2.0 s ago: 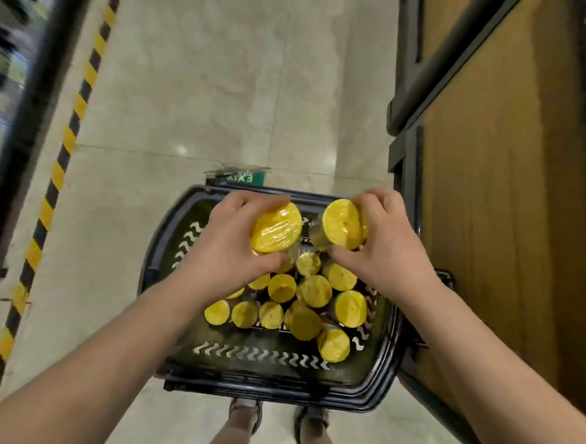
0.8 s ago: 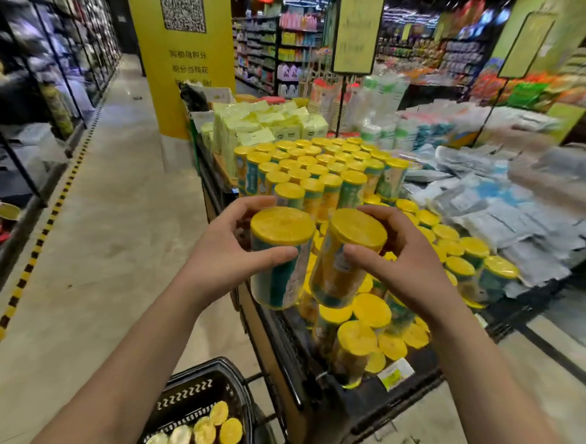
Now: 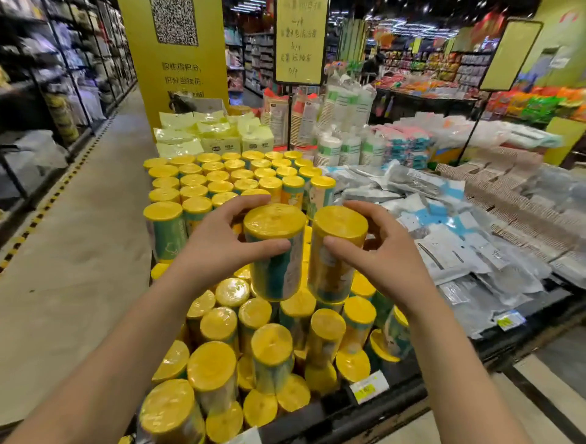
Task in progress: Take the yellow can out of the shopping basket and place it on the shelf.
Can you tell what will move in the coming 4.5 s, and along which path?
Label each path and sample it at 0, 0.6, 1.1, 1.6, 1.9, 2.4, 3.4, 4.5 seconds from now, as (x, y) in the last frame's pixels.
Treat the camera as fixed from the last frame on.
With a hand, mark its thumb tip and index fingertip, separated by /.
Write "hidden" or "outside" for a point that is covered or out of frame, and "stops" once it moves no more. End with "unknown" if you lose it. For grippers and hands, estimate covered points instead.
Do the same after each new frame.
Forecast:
green can with yellow lid: (276, 252) (305, 214) (311, 200) (295, 201) (293, 201) (299, 193) (304, 196) hidden
orange can with yellow lid: (335, 254) (342, 205) (361, 191) (359, 191) (348, 193) (319, 193) (326, 192) hidden
left hand: (288, 242)/(272, 192) (316, 213)/(290, 179) (316, 199)/(301, 173) (299, 202)/(285, 187) (294, 203)/(282, 188) (302, 207)/(290, 191) (272, 261)/(251, 242) outside
right hand: (328, 238)/(344, 201) (336, 207)/(335, 179) (349, 199)/(347, 172) (350, 202)/(350, 175) (341, 205)/(341, 181) (309, 202)/(317, 191) (286, 255)/(272, 231) outside

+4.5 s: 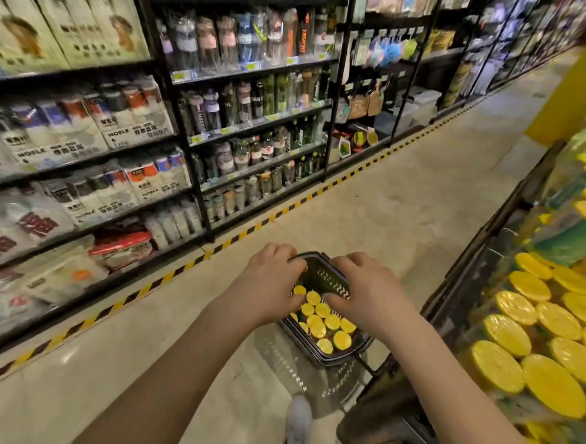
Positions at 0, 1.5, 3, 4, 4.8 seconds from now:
orange can with yellow lid: hidden hidden (352, 244) (515, 188) outside
orange can with yellow lid: hidden hidden (367, 257) (574, 221) outside
left hand: (309, 293)/(307, 265) (328, 295)/(340, 288) (349, 255)/(360, 242) (534, 178)/(579, 167) outside
right hand: (322, 293)/(330, 262) (343, 302)/(355, 298) (360, 264)/(371, 248) (585, 202)/outside unknown

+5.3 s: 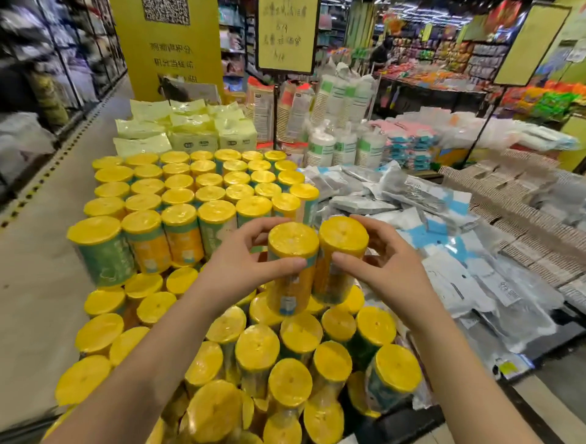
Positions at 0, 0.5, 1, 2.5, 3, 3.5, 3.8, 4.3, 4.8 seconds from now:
orange can with yellow lid: (291, 267) (320, 249) (319, 260) (295, 236) stops
orange can with yellow lid: (339, 259) (344, 231) (317, 222) stops
left hand: (305, 264)/(293, 220) (342, 241)/(319, 208) (340, 252)/(312, 218) (312, 233)/(285, 210) (291, 258)/(265, 214) (214, 354)/(167, 294) outside unknown
right hand: (337, 255)/(350, 215) (358, 228)/(359, 199) (322, 222)/(325, 198) (333, 237)/(336, 211) (323, 237)/(311, 201) (228, 340)/(196, 278) outside unknown

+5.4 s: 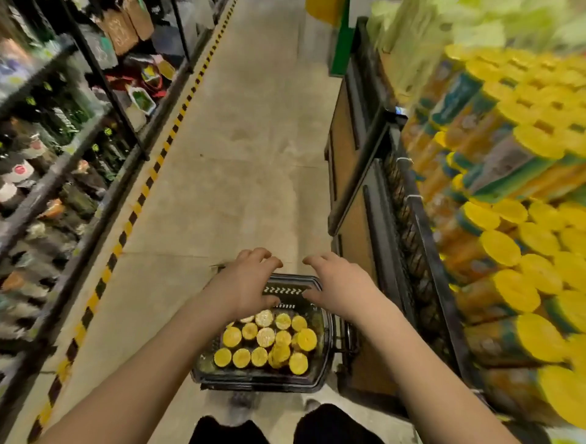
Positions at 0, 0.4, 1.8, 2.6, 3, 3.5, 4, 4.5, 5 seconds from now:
orange can with yellow lid: (281, 352) (281, 352) (272, 316) (377, 167) (547, 213) outside outside (530, 199) (534, 202)
green can with yellow lid: (306, 340) (306, 340) (295, 324) (464, 203) outside outside outside outside outside
left hand: (281, 300)/(282, 262) (281, 337)/(286, 308) (276, 328)/(274, 299) (400, 171)/(394, 104) outside/(583, 137) outside outside (563, 200)/(539, 154) (573, 213)/(542, 157)
right hand: (302, 292)/(304, 258) (305, 331)/(308, 311) (296, 337)/(296, 306) (502, 189)/(530, 126) outside outside outside outside outside

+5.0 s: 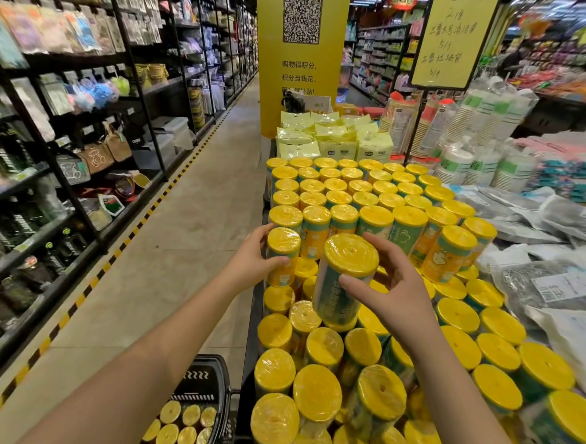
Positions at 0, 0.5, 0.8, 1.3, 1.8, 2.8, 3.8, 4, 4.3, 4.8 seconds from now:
green can with yellow lid: (343, 281) (327, 249) (320, 251) (317, 252) (311, 248) stops
orange can with yellow lid: outside outside outside outside outside outside outside outside (188, 432) (192, 425)
left hand: (290, 261)/(275, 224) (328, 288)/(308, 251) (332, 292)/(306, 256) (330, 293)/(307, 257) (283, 281)/(282, 245) (81, 338)/(101, 302) outside/(165, 441) outside/(171, 432) (180, 425)/(193, 405) (183, 422)/(202, 406)
right hand: (343, 281)/(365, 232) (317, 253)/(341, 217) (310, 253)/(333, 225) (309, 253)/(331, 227) (299, 262)/(298, 223) (103, 337)/(120, 302) outside outside/(191, 443) (184, 443)/(196, 422) (188, 433)/(199, 411)

